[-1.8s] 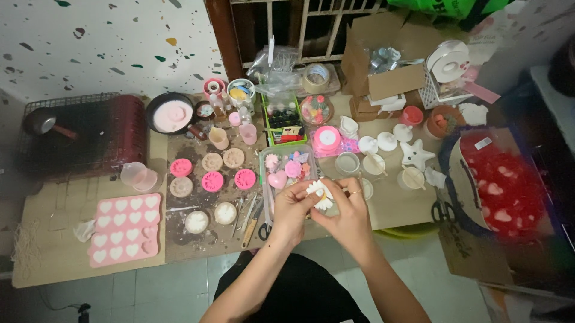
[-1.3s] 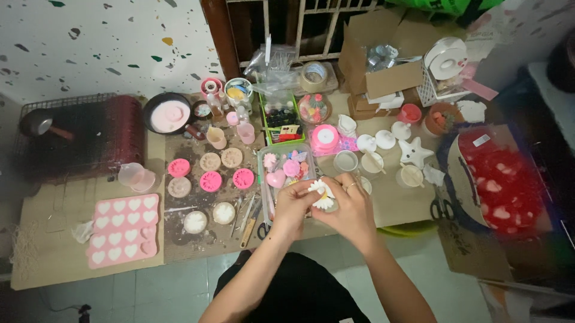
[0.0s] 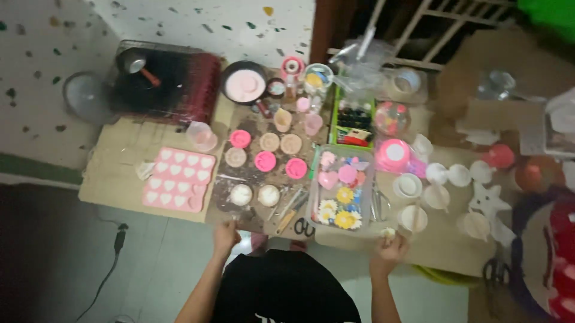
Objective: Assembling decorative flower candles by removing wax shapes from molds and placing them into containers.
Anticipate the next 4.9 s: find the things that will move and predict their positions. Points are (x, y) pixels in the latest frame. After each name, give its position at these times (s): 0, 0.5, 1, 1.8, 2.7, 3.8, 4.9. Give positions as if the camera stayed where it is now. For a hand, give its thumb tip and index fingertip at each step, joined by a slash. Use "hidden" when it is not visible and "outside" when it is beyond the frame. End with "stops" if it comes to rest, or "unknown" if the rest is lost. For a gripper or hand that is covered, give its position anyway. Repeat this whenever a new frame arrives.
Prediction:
white wax daisy with yellow center: (268, 195) (263, 196) (251, 188) (299, 171) (301, 179) (299, 172) (315, 148)
round beige silicone mold: (268, 196) (263, 197) (251, 188) (299, 170) (301, 178) (299, 172) (315, 148)
left hand: (235, 219)/(240, 228) (229, 208)/(226, 204) (252, 187)/(257, 186) (308, 176)/(313, 164) (310, 184)/(316, 175) (308, 180)/(320, 165) (323, 152)/(334, 138)
right hand: (383, 236)/(396, 229) (262, 210)/(273, 185) (252, 203)/(252, 173) (326, 185)/(327, 184) (327, 188)/(336, 186) (340, 164)/(339, 170) (354, 144)/(343, 132)

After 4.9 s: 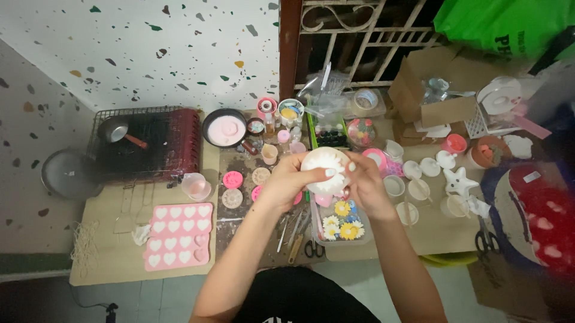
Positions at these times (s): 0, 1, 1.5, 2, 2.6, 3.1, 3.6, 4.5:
left hand: (328, 174)/(332, 161) (325, 164)/(326, 156) (326, 169)/(324, 156) (324, 172)/(326, 164) (320, 169)/(328, 172) (315, 161)/(318, 158) (316, 165)/(325, 164) (308, 166)/(315, 169)
right hand: (349, 162)/(336, 155) (332, 177)/(329, 172) (341, 178)/(335, 174) (333, 191)/(330, 184) (338, 193)/(332, 186) (339, 186)/(358, 162) (317, 187)/(360, 160) (319, 189)/(355, 148)

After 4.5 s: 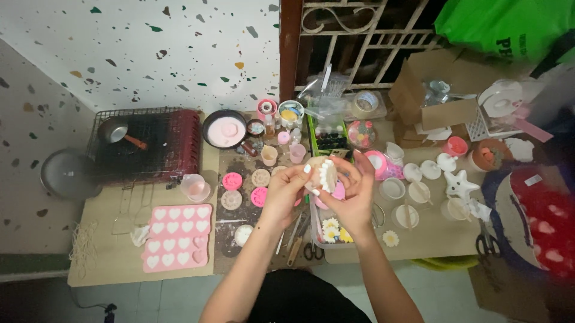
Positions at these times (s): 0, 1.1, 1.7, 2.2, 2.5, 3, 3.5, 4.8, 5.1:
white wax daisy with yellow center: (327, 176) (325, 173) (324, 168) (318, 176) (318, 164) (341, 181) (353, 186) (413, 239) (403, 246)
round beige silicone mold: (319, 175) (263, 216) (280, 222) hidden hidden hidden hidden (270, 224) (270, 224)
left hand: (307, 169)/(314, 172) (260, 216)/(260, 213) (278, 220)/(278, 219) (303, 173)/(319, 174) (311, 171)/(319, 160) (326, 188)/(335, 167) (312, 177)/(334, 171) (241, 253)/(220, 240) (249, 247)/(220, 232)
right hand: (319, 193)/(355, 152) (330, 154)/(324, 170) (329, 157)/(326, 164) (321, 159)/(325, 172) (356, 157)/(361, 151) (334, 198)/(365, 165) (338, 201)/(373, 171) (403, 248)/(425, 249) (421, 271)/(419, 268)

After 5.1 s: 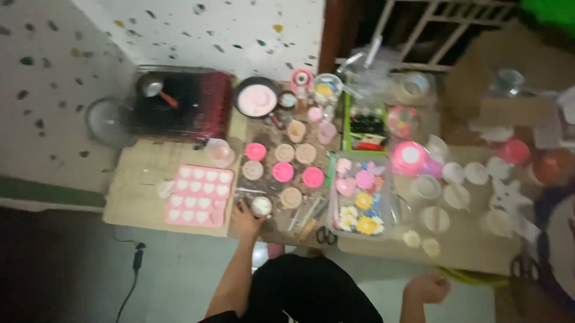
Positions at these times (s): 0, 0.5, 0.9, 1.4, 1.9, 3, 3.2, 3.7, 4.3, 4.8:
white wax daisy with yellow center: (261, 206) (280, 188) (296, 176) (302, 185) (299, 201) (312, 193) (309, 205) (310, 210) (314, 204) (323, 187)
round translucent beige silicone mold: (261, 207) (280, 189) (296, 176) (302, 185) (299, 201) (312, 193) (309, 205) (310, 209) (314, 203) (323, 187)
left hand: (268, 217)/(243, 198) (291, 200)/(280, 175) (293, 192)/(310, 153) (318, 184)/(318, 162) (316, 199)/(322, 186) (321, 182)/(329, 172) (324, 197)/(325, 187) (321, 202)/(328, 189) (324, 194)/(330, 186) (327, 181)/(333, 170)
right hand: (442, 275)/(440, 272) (337, 184)/(338, 177) (320, 173)/(317, 167) (332, 178)/(336, 179) (338, 191)/(334, 192) (348, 194)/(336, 184) (335, 202)/(340, 191) (350, 188)/(340, 190) (343, 186)/(352, 191) (368, 163)/(347, 159)

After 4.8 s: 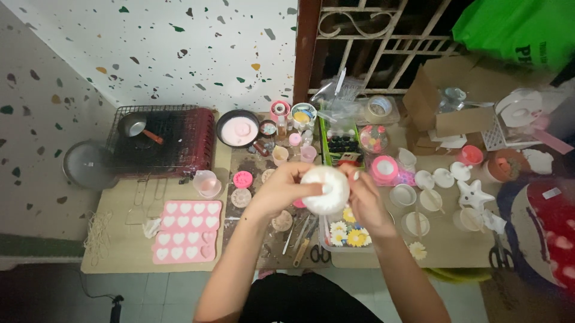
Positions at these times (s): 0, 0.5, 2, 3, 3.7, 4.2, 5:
left hand: (322, 191)/(325, 182) (327, 197)/(330, 187) (331, 197)/(335, 183) (328, 182)/(330, 174) (325, 187)/(328, 188) (319, 183)/(321, 180) (312, 173)/(321, 178)
right hand: (354, 173)/(335, 172) (348, 184)/(337, 183) (353, 176)/(335, 178) (334, 199)/(332, 187) (336, 206)/(331, 199) (331, 199)/(328, 191) (315, 202)/(351, 169)

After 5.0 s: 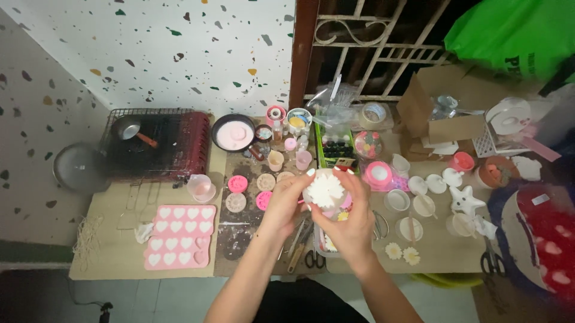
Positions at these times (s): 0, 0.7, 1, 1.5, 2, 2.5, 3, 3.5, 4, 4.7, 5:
white wax daisy with yellow center: (324, 190) (325, 196) (325, 198) (324, 197) (327, 198) (336, 189) (360, 180) (342, 179) (300, 217) (331, 197) (375, 211)
round translucent beige silicone mold: (324, 190) (326, 196) (324, 198) (320, 197) (321, 197) (325, 193) (314, 199) (245, 250) stops
left hand: (310, 176)/(318, 182) (309, 178)/(318, 185) (307, 179)/(316, 183) (307, 184)/(309, 177) (314, 194)/(314, 181) (319, 193)/(321, 187) (300, 196)/(301, 192) (245, 241)/(240, 240) (290, 204)/(303, 206) (330, 197)/(332, 191) (373, 210)/(367, 203)
right hand: (313, 205)/(348, 172) (313, 211)/(351, 181) (313, 215)/(350, 179) (317, 213)/(343, 178) (330, 214)/(355, 168) (329, 204)/(370, 174) (382, 182)/(364, 163) (367, 173)/(342, 167) (302, 210)/(302, 202) (424, 261)/(427, 258) (429, 251)/(433, 254)

